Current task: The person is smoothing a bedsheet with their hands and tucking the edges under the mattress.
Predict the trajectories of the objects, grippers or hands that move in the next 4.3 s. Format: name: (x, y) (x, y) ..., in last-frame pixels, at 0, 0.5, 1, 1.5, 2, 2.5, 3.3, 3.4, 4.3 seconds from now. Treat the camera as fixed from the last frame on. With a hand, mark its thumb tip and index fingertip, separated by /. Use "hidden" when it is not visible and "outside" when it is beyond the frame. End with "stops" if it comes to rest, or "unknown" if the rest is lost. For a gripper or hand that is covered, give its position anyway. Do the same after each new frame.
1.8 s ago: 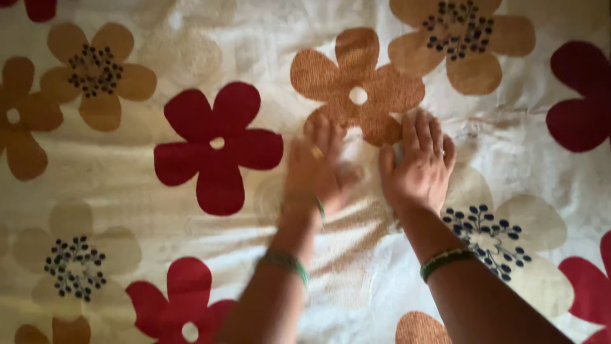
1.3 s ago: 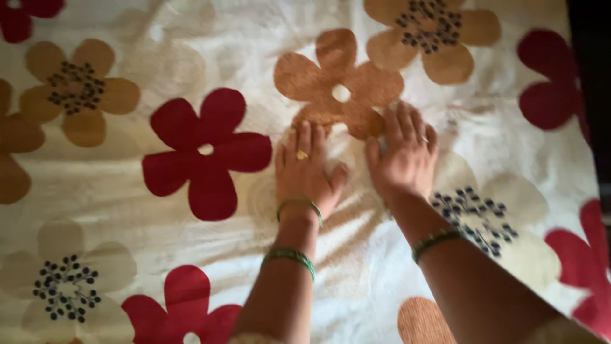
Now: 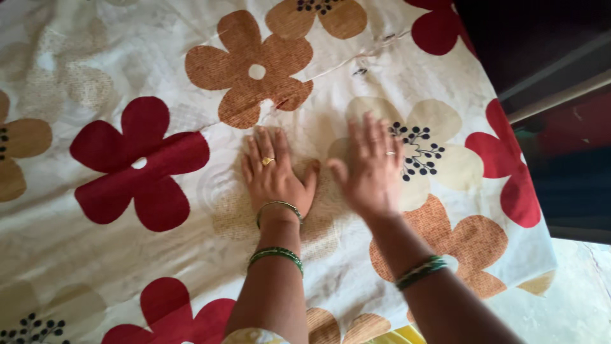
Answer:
white floral bedsheet: (215, 167) (205, 149) (193, 150) (145, 167) (118, 168) (113, 160) (113, 155) (114, 153) (92, 210)
left hand: (315, 164)/(276, 128) (303, 156)/(268, 121) (292, 152)/(267, 123) (208, 181)/(200, 181) (205, 182)/(157, 157) (98, 166)/(30, 158) (98, 161)/(28, 151) (99, 160)/(31, 150) (97, 322)/(72, 294)
right hand: (334, 164)/(354, 122) (440, 147)/(480, 126) (280, 128)/(288, 96) (276, 131)/(287, 96) (270, 134)/(286, 100) (266, 128)/(285, 94) (265, 126)/(285, 91) (266, 126)/(285, 92) (136, 310)/(140, 263)

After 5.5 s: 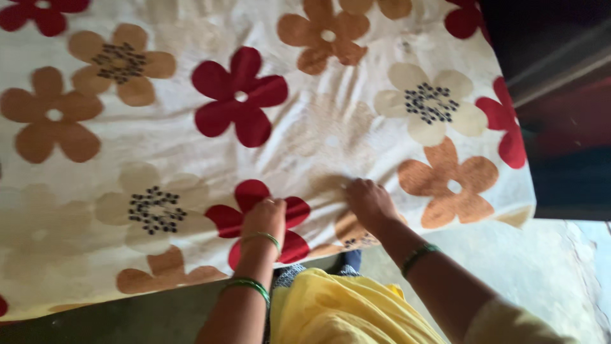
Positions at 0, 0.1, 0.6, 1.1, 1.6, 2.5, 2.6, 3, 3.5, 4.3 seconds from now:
white floral bedsheet: (241, 110) (244, 110) (282, 105) (297, 95) (310, 89) (272, 108) (266, 112) (235, 108) (184, 107) (129, 124)
left hand: (276, 209)/(278, 211) (280, 215)/(283, 215) (346, 240)/(344, 237) (362, 242)/(357, 246) (422, 215)/(413, 180) (306, 206)/(286, 178) (297, 218)/(278, 190) (255, 239)/(255, 231) (148, 261)/(138, 254) (127, 285)/(131, 292)
right hand: (352, 199)/(352, 195) (357, 202)/(354, 198) (422, 227)/(415, 224) (432, 216)/(434, 217) (483, 188)/(474, 172) (392, 189)/(391, 159) (361, 215)/(351, 187) (334, 219)/(335, 213) (237, 226)/(222, 198) (174, 269)/(168, 251)

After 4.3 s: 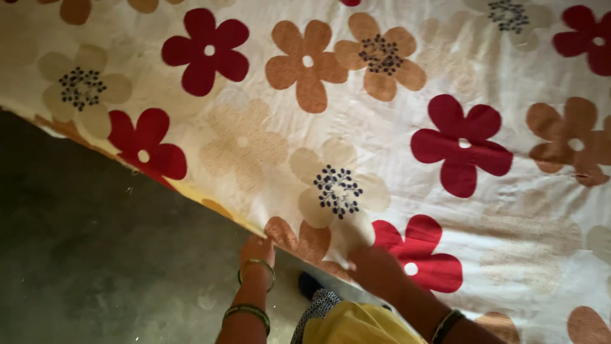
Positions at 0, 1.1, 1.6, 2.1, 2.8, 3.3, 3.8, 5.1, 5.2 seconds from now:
white floral bedsheet: (391, 129) (322, 123) (307, 111) (288, 120) (292, 125) (288, 125) (289, 120) (334, 57) (334, 57)
left hand: (272, 235)/(266, 241) (199, 199)/(200, 205) (196, 204)/(196, 208) (159, 178)/(164, 184) (167, 204)/(174, 209) (136, 170)/(138, 178) (142, 176)/(140, 184) (184, 65)/(179, 3) (213, 52)/outside
right hand: (350, 274)/(350, 253) (255, 227)/(258, 223) (231, 237)/(242, 235) (175, 208)/(180, 183) (192, 224)/(199, 211) (162, 210)/(176, 190) (181, 210)/(189, 210) (229, 66)/(254, 3) (262, 46)/outside

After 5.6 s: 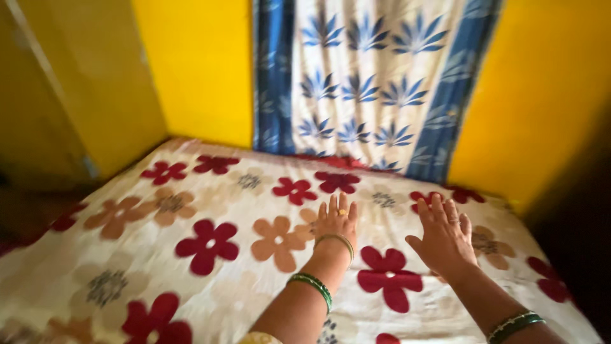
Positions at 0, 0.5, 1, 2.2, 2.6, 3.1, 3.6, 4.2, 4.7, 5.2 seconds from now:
left hand: (347, 232)/(353, 200) (409, 236)/(405, 200) (376, 225)/(370, 193) (525, 258)/(512, 223) (526, 273)/(511, 234) (539, 297)/(516, 266) outside/(539, 320) outside outside outside
right hand: (408, 239)/(423, 200) (425, 238)/(441, 206) (404, 233)/(422, 202) (552, 265)/(556, 228) (542, 267)/(544, 232) (544, 280)/(538, 246) (564, 333)/(559, 292) outside outside outside

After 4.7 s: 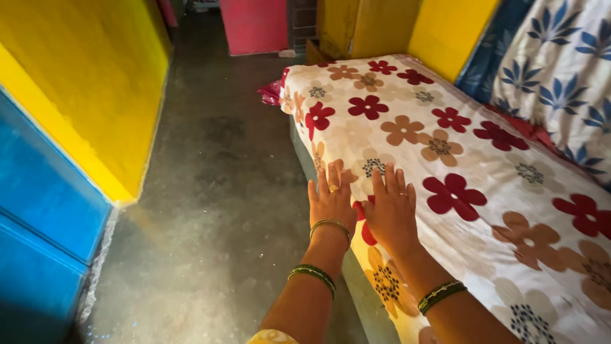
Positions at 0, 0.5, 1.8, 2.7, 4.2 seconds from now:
left hand: (353, 204)/(343, 173) (317, 149)/(306, 117) (258, 77)/(253, 57) (257, 63)/(251, 41) (260, 54)/(255, 34)
right hand: (365, 204)/(377, 170) (327, 139)/(336, 113) (267, 77)/(275, 53) (266, 55)/(274, 33) (267, 50)/(275, 30)

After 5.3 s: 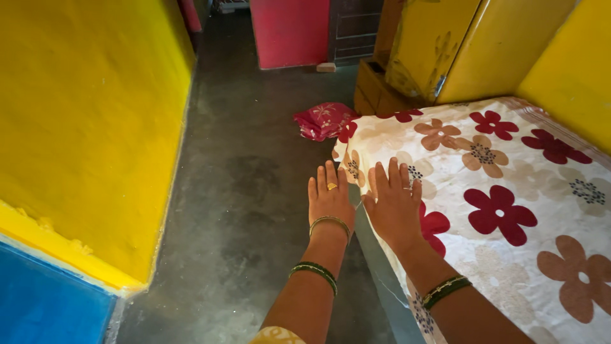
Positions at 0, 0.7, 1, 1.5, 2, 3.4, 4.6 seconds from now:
left hand: (351, 206)/(339, 166) (350, 181)/(337, 143) (347, 167)/(337, 132) (351, 149)/(340, 119) (343, 122)/(335, 89) (325, 53)/(319, 33) (332, 31)/(329, 12)
right hand: (367, 198)/(380, 164) (361, 171)/(376, 137) (362, 160)/(376, 126) (362, 147)/(374, 113) (353, 115)/(366, 84) (327, 48)/(339, 22) (335, 27)/(346, 5)

